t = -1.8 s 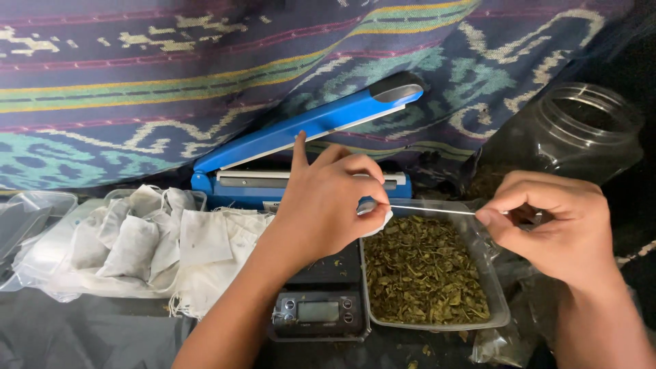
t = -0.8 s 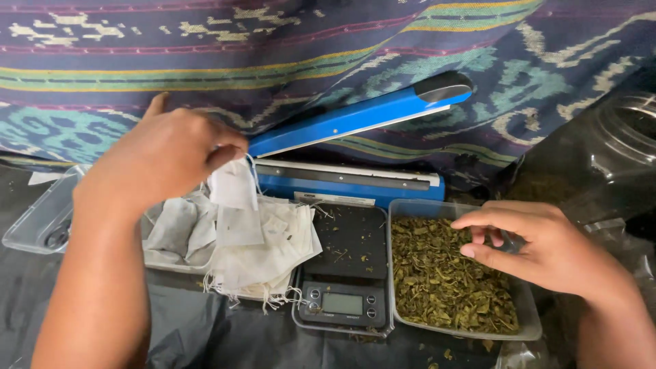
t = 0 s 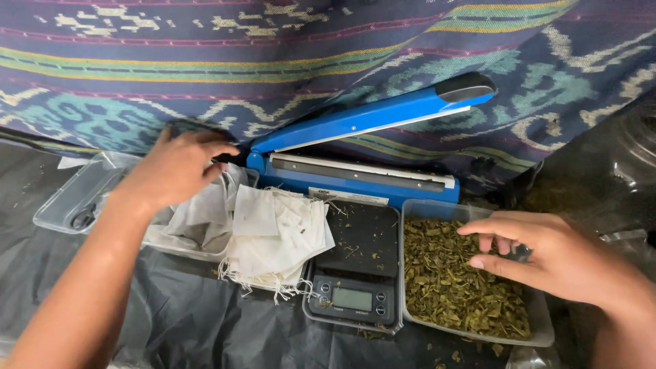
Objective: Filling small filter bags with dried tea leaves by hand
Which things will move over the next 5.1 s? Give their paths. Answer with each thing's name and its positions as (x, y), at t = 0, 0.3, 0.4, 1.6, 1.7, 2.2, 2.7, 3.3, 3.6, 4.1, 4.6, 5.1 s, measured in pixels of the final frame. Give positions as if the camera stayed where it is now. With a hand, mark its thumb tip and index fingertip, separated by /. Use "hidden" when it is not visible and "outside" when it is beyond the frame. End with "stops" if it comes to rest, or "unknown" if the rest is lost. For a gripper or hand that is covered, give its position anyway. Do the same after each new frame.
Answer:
filled white drawstring tea bag: (208, 203) hidden hidden (221, 214) stops
flat white drawstring filter bag: (256, 212) (256, 212) (256, 212) (406, 251) (444, 260) (462, 286) (461, 279) (445, 258) (461, 255) (457, 252) (444, 262) (452, 267)
left hand: (226, 169)/(241, 153) (261, 208)/(258, 159) (264, 215)/(263, 165) (422, 209)/(409, 213) (453, 222)/(448, 226) (484, 252)/(491, 253) (450, 253)/(446, 251) (446, 235)/(452, 242) (459, 245)/(459, 245) (454, 240)/(452, 249) (444, 242)/(446, 244) (465, 240)/(455, 244)
right hand: (477, 267)/(458, 236) (475, 269)/(455, 234) (474, 268)/(455, 232) (490, 255)/(480, 217) (491, 262)/(487, 226) (515, 294)/(484, 267) (474, 260)/(482, 263) (476, 251)/(461, 247) (469, 247)/(481, 246) (471, 244)/(469, 233) (467, 257)/(485, 259) (468, 265)/(469, 255)

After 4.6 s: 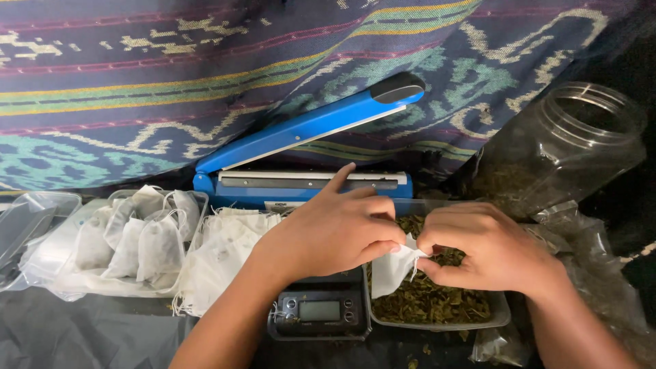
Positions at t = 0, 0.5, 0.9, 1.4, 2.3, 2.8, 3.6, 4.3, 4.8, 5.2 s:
flat white drawstring filter bag: (394, 266) (399, 271) (415, 225) (411, 225) (416, 226) (410, 227) (413, 224) (426, 215) (420, 216) (396, 218)
left hand: (393, 245)/(397, 246) (411, 241)/(403, 246) (389, 226)/(373, 231) (409, 247)/(406, 206) (404, 226)/(397, 224) (403, 227)/(395, 227) (404, 235)/(405, 216) (410, 218)/(405, 224) (404, 219)/(398, 223) (386, 204)/(381, 212)
right hand: (417, 257)/(433, 257) (416, 266)/(418, 254) (445, 226)/(437, 217) (431, 237)/(423, 228) (429, 244)/(421, 229) (430, 232)/(423, 226) (426, 236)/(418, 211) (435, 228)/(431, 208) (429, 234)/(425, 211) (432, 250)/(422, 236)

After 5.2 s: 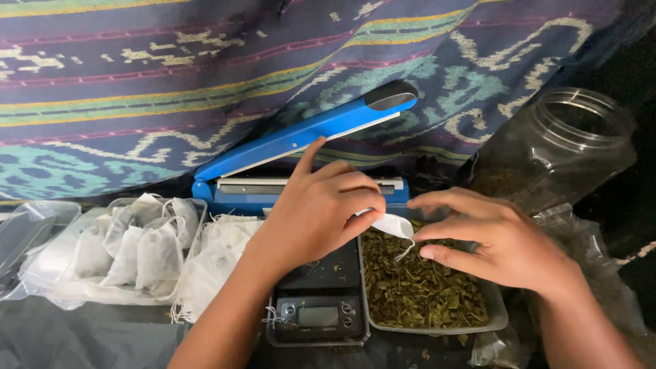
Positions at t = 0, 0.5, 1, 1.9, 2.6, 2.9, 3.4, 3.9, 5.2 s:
flat white drawstring filter bag: (391, 223) (393, 218) (400, 217) (402, 226) (404, 217) (404, 208) (419, 223) (418, 230) (413, 217)
left hand: (381, 209)/(376, 218) (376, 201)/(373, 208) (382, 207)/(379, 213) (388, 211)/(385, 221) (391, 207)/(388, 212) (389, 199)/(391, 201) (394, 216)/(390, 220) (396, 224)/(390, 227) (384, 205)/(375, 214)
right hand: (426, 254)/(416, 241) (408, 277)/(394, 260) (446, 230)/(439, 219) (436, 231)/(430, 212) (439, 228)/(435, 207) (440, 224)/(438, 195) (451, 212)/(453, 214) (446, 224)/(446, 224) (475, 186)/(475, 189)

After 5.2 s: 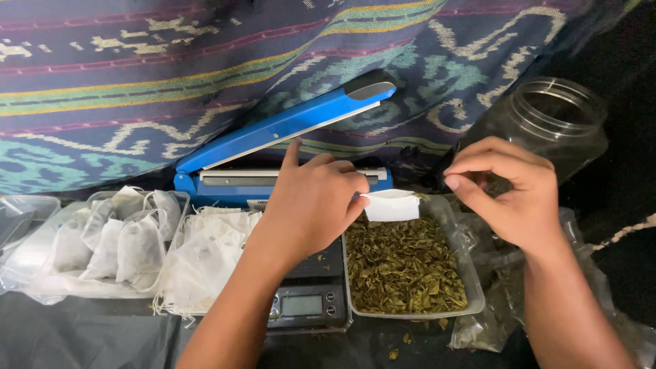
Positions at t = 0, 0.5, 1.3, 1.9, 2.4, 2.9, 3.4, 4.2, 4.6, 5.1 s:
flat white drawstring filter bag: (392, 206) (371, 217) (370, 219) (376, 217) (378, 217) (375, 210) (369, 209) (380, 224) stops
right hand: (449, 175)/(449, 178) (391, 234)/(391, 221) (416, 201)/(408, 196) (407, 204)/(395, 193) (405, 214)/(407, 213) (406, 218)/(401, 211) (424, 200)/(424, 198) (398, 215)/(395, 211) (408, 211)/(406, 209) (400, 215)/(390, 205)

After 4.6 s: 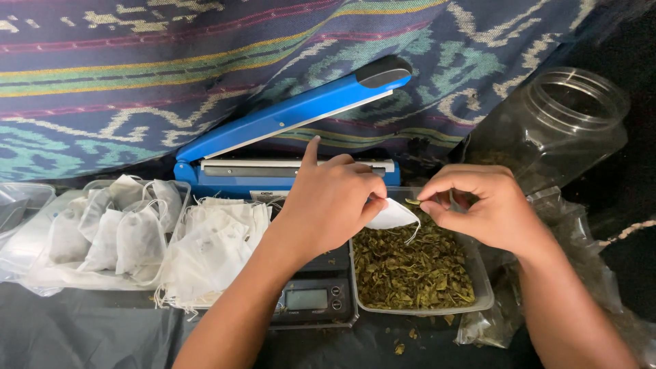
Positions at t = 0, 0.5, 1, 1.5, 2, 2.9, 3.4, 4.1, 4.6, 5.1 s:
flat white drawstring filter bag: (391, 214) (393, 214) (396, 201) (401, 205) (412, 214) (386, 196) (385, 196) (392, 229) (399, 236) (392, 193)
left hand: (378, 194)/(370, 209) (382, 195)/(373, 207) (386, 185)/(378, 193) (399, 202)/(414, 180) (400, 222)/(395, 209) (381, 192)/(368, 194) (374, 187)/(364, 195) (396, 207)/(388, 213) (399, 215)/(392, 222) (378, 184)/(368, 193)
right hand: (421, 204)/(420, 203) (414, 209)/(403, 198) (422, 201)/(417, 186) (419, 202)/(414, 193) (418, 200)/(420, 194) (423, 194)/(422, 181) (408, 227)/(408, 230) (410, 209)/(411, 206) (417, 228)/(408, 221) (405, 226)/(408, 214)

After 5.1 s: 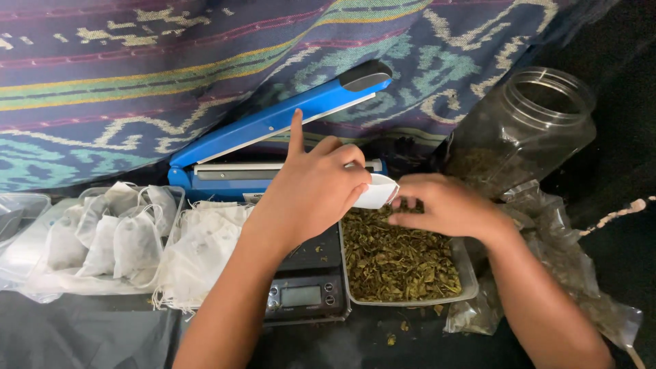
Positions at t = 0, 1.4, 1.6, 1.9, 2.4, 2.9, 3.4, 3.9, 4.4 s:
flat white drawstring filter bag: (376, 192) (387, 206) (387, 208) (383, 212) (375, 195) (375, 196) (376, 198) (387, 211) (387, 209)
left hand: (363, 183)/(354, 193) (379, 197)/(372, 204) (379, 198)/(373, 201) (375, 199)/(370, 203) (364, 182)/(359, 190) (367, 184)/(360, 192) (368, 186)/(359, 194) (380, 200)/(375, 203) (379, 198)/(374, 203)
right hand: (392, 222)/(394, 210) (411, 193)/(407, 182) (402, 210)/(393, 197) (398, 206)/(395, 198) (393, 219)/(387, 205) (393, 227)/(410, 217) (410, 194)/(403, 187) (405, 197)/(393, 185) (406, 195)/(395, 184)

